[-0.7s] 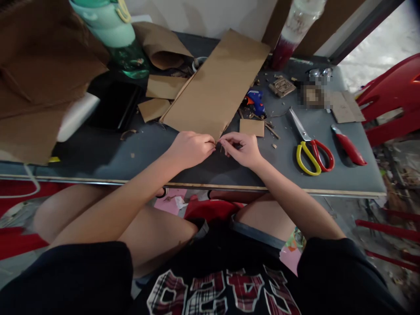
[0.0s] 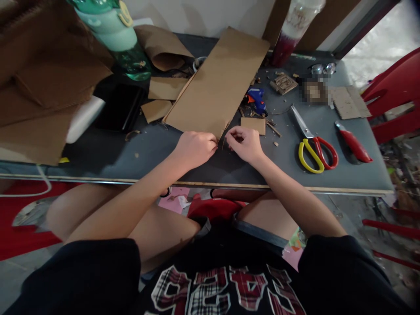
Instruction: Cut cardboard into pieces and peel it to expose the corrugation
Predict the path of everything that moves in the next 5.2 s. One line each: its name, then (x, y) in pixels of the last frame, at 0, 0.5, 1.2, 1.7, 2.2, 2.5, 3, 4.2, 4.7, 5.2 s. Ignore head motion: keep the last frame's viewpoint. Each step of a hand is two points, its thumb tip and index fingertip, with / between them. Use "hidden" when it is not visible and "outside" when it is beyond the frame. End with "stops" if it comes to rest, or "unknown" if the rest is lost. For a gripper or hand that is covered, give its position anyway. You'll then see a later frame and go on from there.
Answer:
large cardboard sheet: (217, 86) (215, 82) (216, 91) (216, 92) (214, 90) (208, 92) (196, 97) (223, 100) (226, 104) (229, 106)
red utility knife: (354, 143) (354, 143) (354, 143) (354, 143) (354, 143) (354, 143) (354, 143) hidden (249, 148) (244, 148)
left hand: (215, 146)/(214, 148) (212, 138)/(215, 138) (172, 121)/(163, 125) (200, 128)/(190, 143) (183, 118)/(182, 130) (179, 128)/(195, 133) (171, 133)/(173, 128) (162, 111)/(158, 106) (177, 118)/(173, 115) (180, 121)/(175, 117)
right hand: (225, 137)/(226, 141) (223, 147)/(220, 144) (210, 152)/(209, 144) (245, 146)/(236, 146) (250, 143)/(242, 132) (253, 140)/(243, 134) (232, 154)/(220, 152) unknown

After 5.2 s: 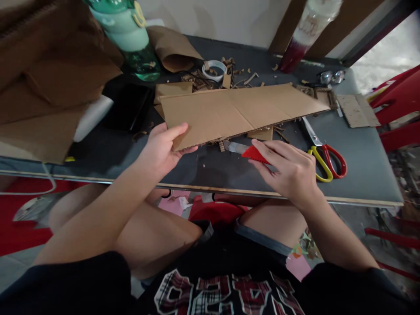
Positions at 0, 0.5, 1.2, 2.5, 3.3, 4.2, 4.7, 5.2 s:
large cardboard sheet: (240, 111) (236, 103) (229, 103) (227, 103) (222, 92) (268, 55) (225, 73) (231, 79)
red utility knife: (255, 154) (250, 150) (298, 139) (275, 156) stops
curled strip of cardboard liner: hidden hidden hidden (233, 132) (253, 117) (318, 89) (332, 117) (345, 142)
left hand: (190, 124)/(185, 121) (190, 125)/(184, 119) (190, 124)/(184, 119) (202, 134)/(194, 126) (201, 134)/(191, 125) (195, 124)/(188, 110) (166, 108)/(158, 98) (164, 112)/(160, 93)
right hand: (254, 158)/(249, 143) (249, 154)/(246, 139) (285, 144)/(279, 131) (243, 129)/(238, 131) (240, 127)/(245, 126) (342, 79)/(329, 73) unknown

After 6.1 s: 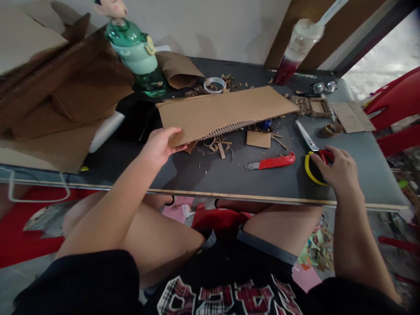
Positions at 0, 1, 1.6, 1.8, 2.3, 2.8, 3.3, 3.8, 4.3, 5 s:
large cardboard sheet: (224, 112) (235, 120) stops
red utility knife: (274, 162) (259, 154) (256, 159) (256, 161) (258, 158) (253, 158) (253, 159) (251, 161) stops
left hand: (182, 130)/(179, 127) (213, 152)/(210, 144) (218, 153)/(212, 146) (216, 152)/(211, 145) (214, 151)/(210, 145) (213, 150)/(208, 145) stops
right hand: (311, 155)/(320, 148) (252, 159)/(253, 147) (251, 162)/(250, 151) (250, 163)/(250, 151) (250, 160)/(250, 151) (248, 160)/(249, 149) (248, 160)/(249, 151) (246, 163)/(245, 153) stops

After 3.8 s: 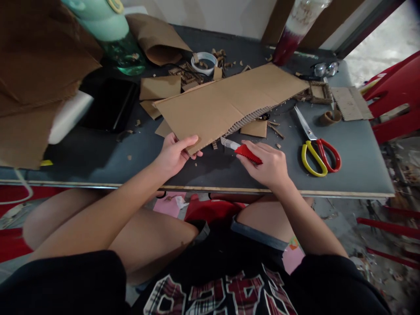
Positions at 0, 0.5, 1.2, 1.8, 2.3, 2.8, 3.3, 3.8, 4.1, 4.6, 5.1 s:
large cardboard sheet: (228, 102) (229, 101) (229, 101) (233, 70) (219, 91) (219, 90) (222, 91) (225, 97) (222, 99) (228, 103) (233, 102)
red utility knife: (245, 152) (245, 154) (243, 154) (247, 142) (255, 157) (256, 158) (256, 158) (256, 158) (254, 158) (252, 154) (249, 158)
left hand: (201, 140)/(195, 134) (202, 139)/(196, 134) (202, 138)/(197, 135) (206, 140)/(202, 139) (206, 138)/(200, 140) (208, 141)/(203, 144) (210, 142)/(206, 144) (208, 143)/(203, 144) (194, 139)/(185, 134) (200, 148)/(198, 136) (211, 148)/(207, 135)
right hand: (240, 154)/(240, 143) (239, 155)/(239, 145) (237, 156)/(237, 145) (254, 137)/(249, 135) (246, 165)/(245, 150) (225, 136)/(222, 140) (244, 117)/(241, 117) (313, 89)/(321, 76) (252, 162)/(250, 146) (251, 153)/(248, 142) (248, 159)/(246, 148)

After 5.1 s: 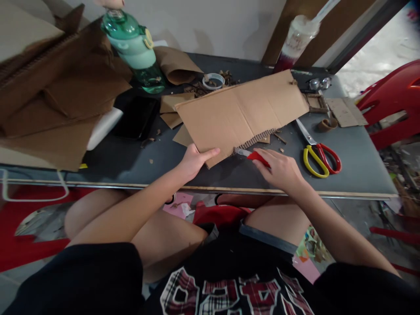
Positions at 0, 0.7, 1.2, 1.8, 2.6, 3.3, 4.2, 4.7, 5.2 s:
large cardboard sheet: (241, 112) (243, 108) (249, 104) (253, 101) (260, 99) (260, 98) (258, 98) (255, 99) (254, 100)
red utility knife: (257, 157) (243, 143) (241, 140) (243, 128) (242, 122) (241, 120) (241, 131) (240, 134) (240, 138)
left hand: (223, 150)/(218, 140) (224, 152)/(219, 144) (225, 151)/(219, 144) (225, 152)/(218, 150) (222, 154)/(217, 152) (223, 153)/(218, 152) (224, 152)/(219, 153) (226, 151)/(219, 147) (225, 151)/(219, 147)
right hand: (255, 160)/(252, 152) (243, 142)/(245, 160) (243, 140)/(244, 157) (246, 126)/(241, 142) (246, 126)/(237, 131) (243, 124)/(237, 128) (242, 137)/(238, 142) (241, 139)/(240, 145) (240, 142)/(241, 148)

